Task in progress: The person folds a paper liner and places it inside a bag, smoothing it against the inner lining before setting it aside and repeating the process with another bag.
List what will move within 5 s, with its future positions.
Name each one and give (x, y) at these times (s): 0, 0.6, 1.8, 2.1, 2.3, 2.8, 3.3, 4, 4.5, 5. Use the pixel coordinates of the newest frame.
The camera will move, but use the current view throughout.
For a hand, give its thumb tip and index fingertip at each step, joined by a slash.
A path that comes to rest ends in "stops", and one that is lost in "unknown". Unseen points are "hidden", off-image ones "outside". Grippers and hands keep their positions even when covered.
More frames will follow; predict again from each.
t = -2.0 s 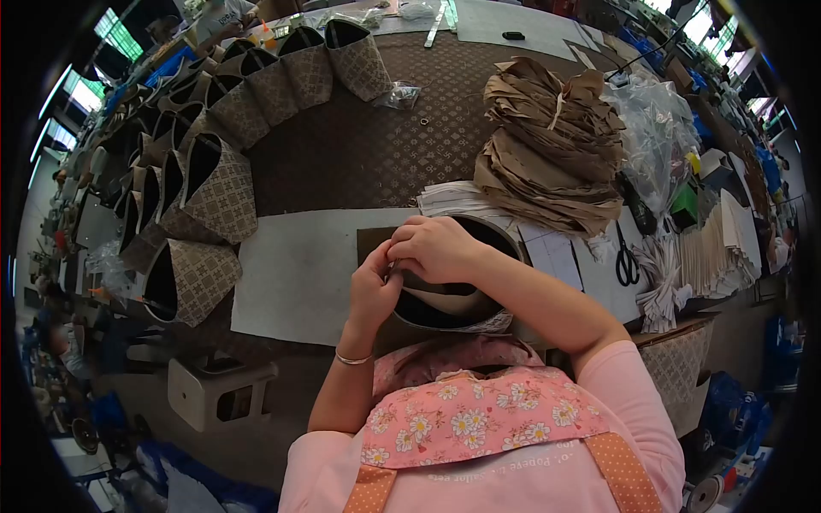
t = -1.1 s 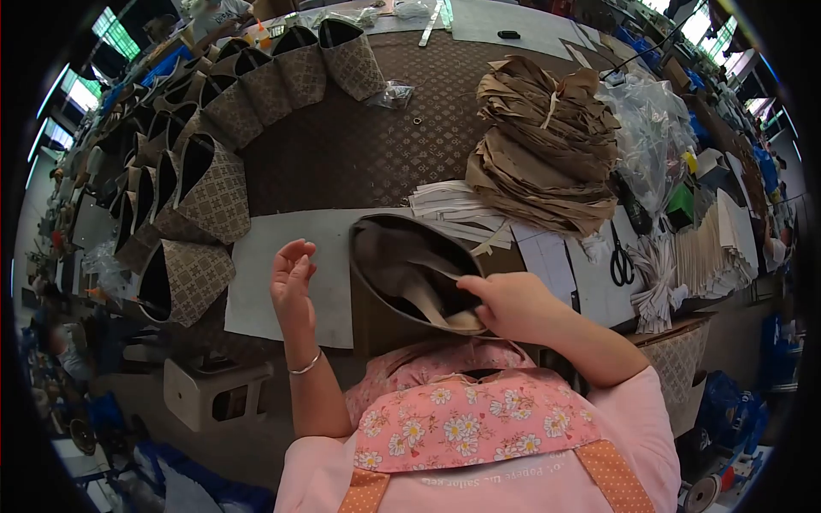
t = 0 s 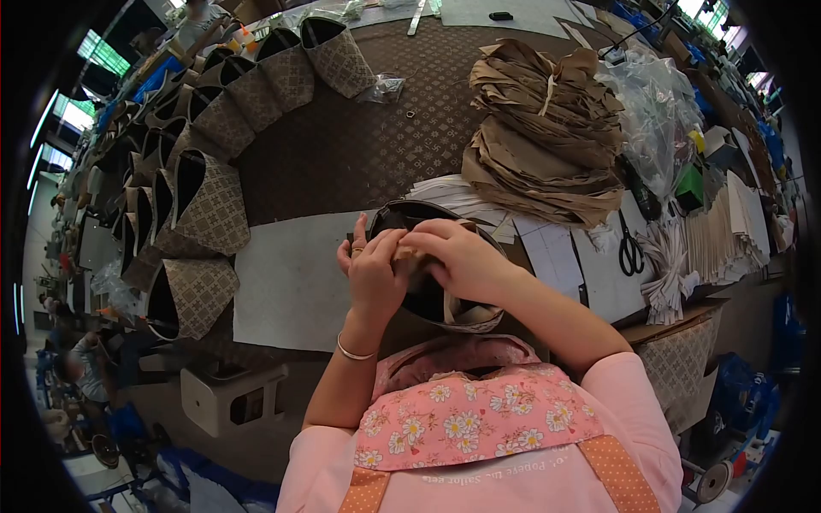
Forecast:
patterned bag with tan lining: (439, 272) (436, 277) (433, 281) (432, 281) (433, 280) (426, 288) (425, 318) (385, 289) stops
left hand: (398, 255)/(405, 237) (385, 234)/(377, 231) (378, 233)/(379, 227) (387, 234)/(388, 224) (386, 232)/(389, 223) (388, 241)/(387, 235) (363, 295)/(366, 294) (323, 243)/(335, 227) (323, 245)/(339, 232) (324, 245)/(338, 233)
right hand: (430, 261)/(410, 248) (403, 226)/(400, 220) (396, 227)/(404, 221) (408, 226)/(407, 215) (414, 223)/(410, 216) (424, 268)/(414, 257) (381, 310)/(361, 294) (475, 286)/(469, 262) (455, 257)/(460, 248) (426, 250)/(429, 243)

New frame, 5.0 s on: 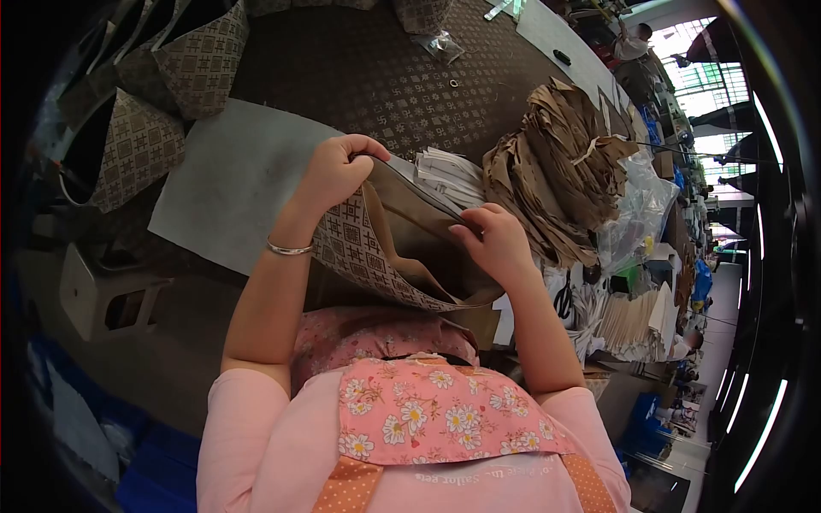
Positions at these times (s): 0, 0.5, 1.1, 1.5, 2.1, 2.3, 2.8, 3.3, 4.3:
patterned bag with tan lining: (398, 244) (388, 242) (387, 245) (381, 247) (393, 242) (401, 240) (381, 221) (400, 223) (437, 268)
left hand: (361, 165)/(384, 161) (362, 169)/(372, 164) (365, 172)/(376, 167) (361, 176)/(376, 167) (360, 172)/(372, 142) (354, 165)/(363, 136) (293, 196)/(314, 208) (423, 338)/(424, 291) (392, 201)/(418, 182)
right hand: (462, 228)/(465, 222) (446, 218)/(444, 204) (434, 211)/(434, 201) (404, 196)/(403, 185) (449, 211)/(450, 209) (504, 244)/(493, 246) (434, 260)/(436, 243) (459, 234)/(429, 234) (513, 291)/(516, 284)

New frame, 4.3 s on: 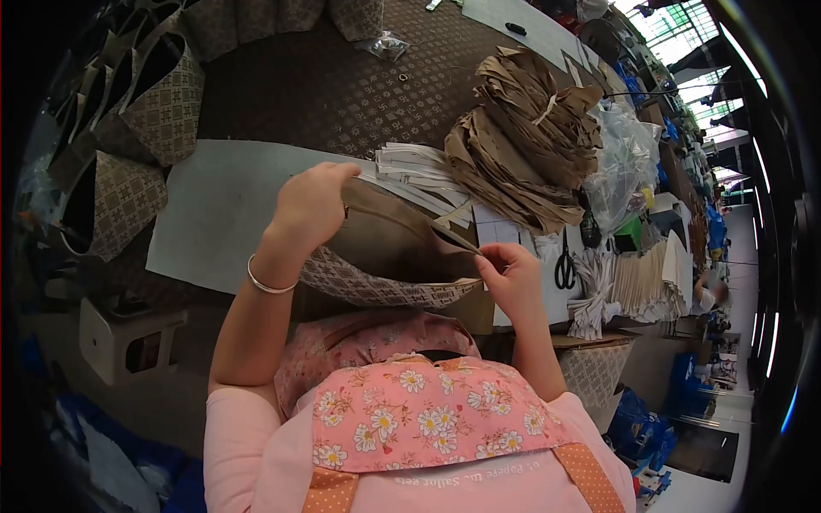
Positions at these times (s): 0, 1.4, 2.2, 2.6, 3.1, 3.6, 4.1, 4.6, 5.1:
left hand: (330, 193)/(352, 171) (327, 184)/(352, 166) (332, 182)/(352, 165) (337, 184)/(355, 169) (431, 226)/(437, 213) (436, 229)/(434, 230) (432, 231)/(433, 229) (430, 229)/(433, 230) (421, 223)/(436, 223)
right hand: (479, 260)/(483, 253) (455, 231)/(462, 229) (456, 244)/(462, 240) (456, 239)/(463, 233) (455, 241)/(463, 234) (457, 240)/(462, 234) (455, 241)/(462, 234) (445, 240)/(457, 235) (461, 243)/(470, 236)

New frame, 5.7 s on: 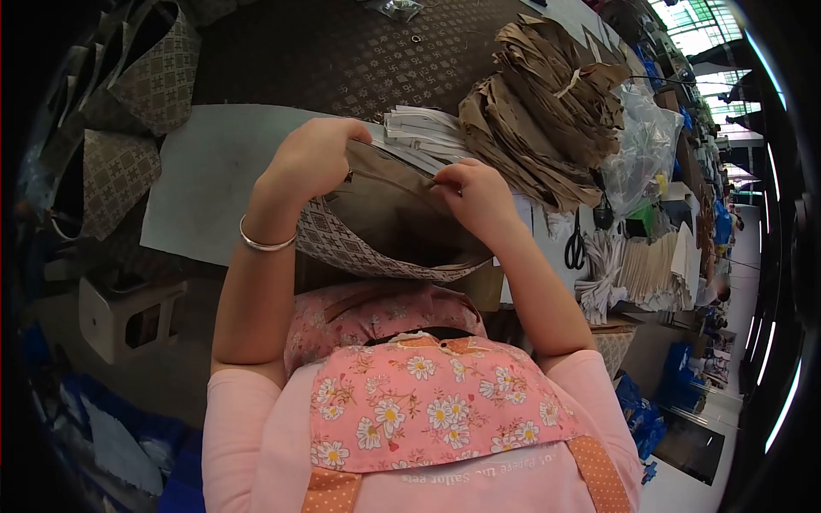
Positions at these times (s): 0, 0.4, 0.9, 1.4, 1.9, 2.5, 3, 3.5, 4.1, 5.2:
patterned bag with tan lining: (390, 218) (388, 218) (385, 221) (385, 223) (384, 227) (392, 231) (393, 231) (393, 229) (396, 229) (397, 236)
left hand: (325, 155)/(359, 140) (339, 155)/(364, 139) (362, 164)/(362, 150) (363, 161)/(362, 152) (355, 176)/(369, 167) (354, 174)/(368, 161) (364, 169)/(372, 159) (364, 172)/(371, 158) (368, 162)/(369, 156) (376, 172)/(373, 160)
right hand: (438, 192)/(440, 185) (427, 184)/(424, 179) (406, 171)/(406, 167) (408, 169)/(407, 166) (387, 174)/(388, 164) (382, 171)/(389, 161) (382, 173)/(388, 165) (379, 182)/(385, 174) (389, 177)/(397, 169) (391, 177)/(400, 155)

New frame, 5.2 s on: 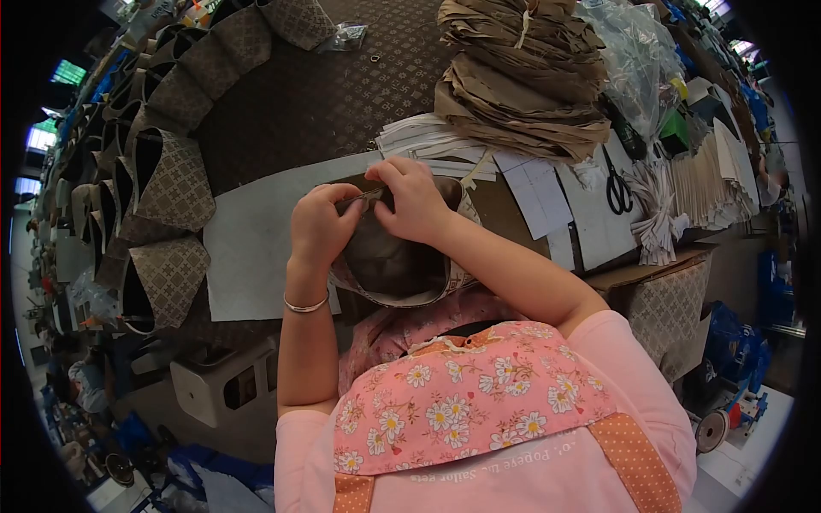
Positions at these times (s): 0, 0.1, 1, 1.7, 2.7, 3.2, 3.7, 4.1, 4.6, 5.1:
patterned bag with tan lining: (403, 249) (403, 249) (407, 238) (622, 251) (634, 390) hidden hidden hidden hidden hidden
patterned bag with black interior: (298, 22) (298, 22) (298, 22) (298, 22) (298, 22) (298, 22) (298, 22) (298, 22) outside (285, 67)
patterned bag with black interior: (241, 37) (241, 37) (241, 37) (241, 37) (241, 37) (241, 37) (241, 37) (241, 37) (252, 19) (271, 40)
patterned bag with black interior: (207, 63) (207, 63) (207, 63) (207, 63) (207, 63) (207, 63) (207, 63) (207, 63) (214, 41) (225, 56)
left hand: (360, 202)/(356, 193) (361, 203)/(357, 193) (310, 217)/(314, 200) (357, 178)/(355, 160) (328, 232)/(317, 211) (159, 279)/(136, 281) (203, 107)/(187, 90) (243, 11)/(218, 15) (278, 2)/(257, 9) (228, 95)/(222, 94)
right hand: (378, 200)/(374, 178) (378, 206)/(371, 184) (470, 196)/(465, 187) (646, 300)/(658, 292) (590, 370)/(596, 374) (554, 306)/(562, 307) (553, 287)/(563, 296) (503, 233)/(517, 246) (558, 220)/(569, 230) (474, 225)/(485, 245)

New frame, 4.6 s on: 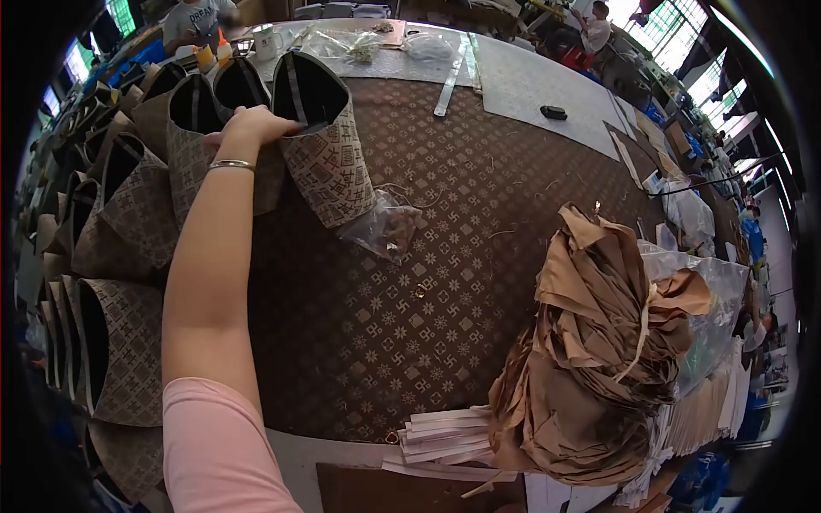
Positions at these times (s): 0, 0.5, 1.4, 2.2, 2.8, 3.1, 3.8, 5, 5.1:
patterned bag with black interior: (323, 141) (273, 340) outside outside outside outside outside outside outside
patterned bag with black interior: (251, 128) (265, 215) (253, 407) stops
patterned bag with black interior: (194, 141) (192, 206) (169, 306) stops
tan paper liner: hidden hidden (564, 429) outside (503, 504) (503, 504) (508, 502) stops
left hand: (294, 124)/(261, 119) (189, 326)/(179, 314) outside outside outside outside outside outside outside
right hand: (554, 478)/(562, 485) (478, 507)/outside (552, 447)/(556, 430) outside (497, 507)/(518, 476) (498, 507)/(520, 477) (498, 506)/(518, 479) (509, 506)/(523, 488) (509, 505)/(523, 487)

